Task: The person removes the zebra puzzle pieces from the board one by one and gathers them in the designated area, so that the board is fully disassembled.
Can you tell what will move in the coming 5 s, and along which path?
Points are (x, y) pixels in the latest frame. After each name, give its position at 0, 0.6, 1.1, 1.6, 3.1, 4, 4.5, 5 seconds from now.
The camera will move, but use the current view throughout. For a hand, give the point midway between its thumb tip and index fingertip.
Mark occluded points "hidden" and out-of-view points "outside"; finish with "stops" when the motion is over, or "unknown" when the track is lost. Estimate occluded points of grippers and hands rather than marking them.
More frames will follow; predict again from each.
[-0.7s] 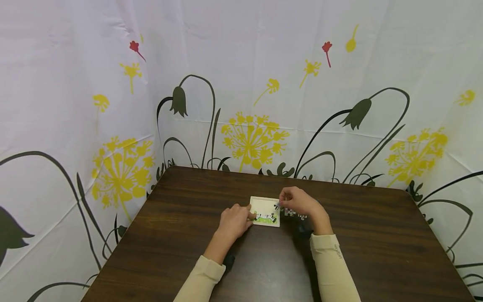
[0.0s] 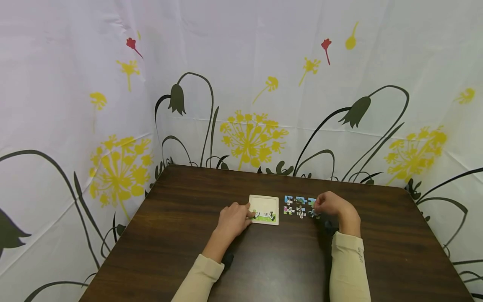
green corner puzzle piece: (254, 218) (254, 218) (254, 218) (254, 218) (252, 216) (250, 217) (251, 216) (269, 209)
left hand: (245, 217) (245, 216) (244, 216) (245, 217) (240, 203) stops
right hand: (306, 210) (308, 209) (307, 209) (274, 202) (246, 212) (244, 212) (245, 210) (263, 203)

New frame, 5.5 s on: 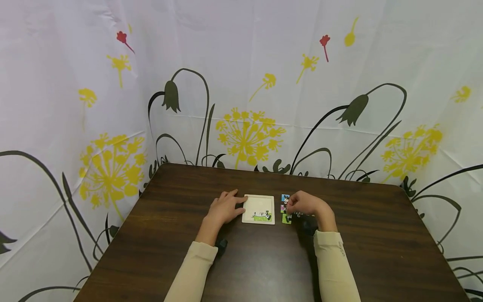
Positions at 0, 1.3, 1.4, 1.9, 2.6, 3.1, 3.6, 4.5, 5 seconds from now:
green edge puzzle piece with zebra legs: (259, 217) (259, 217) (259, 217) (259, 217) (257, 217) (257, 216) (266, 215) (298, 221) (298, 222)
right hand: (278, 211) (276, 214) (274, 212) (253, 214) (252, 215) (251, 214) (261, 209) (292, 216) (291, 215)

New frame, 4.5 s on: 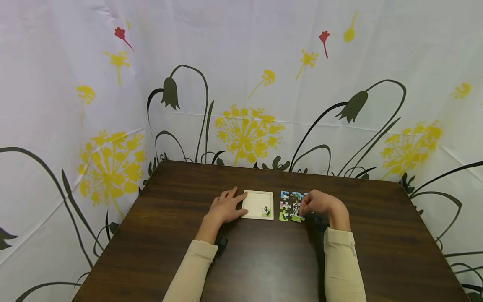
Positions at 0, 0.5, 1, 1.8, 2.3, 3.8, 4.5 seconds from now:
green and black corner puzzle piece: (266, 211) (266, 211) (266, 211) (266, 211) (266, 211) (309, 221) (311, 222)
right hand: (291, 213) (291, 212) (273, 206) (256, 211) (256, 207) (301, 215) unknown

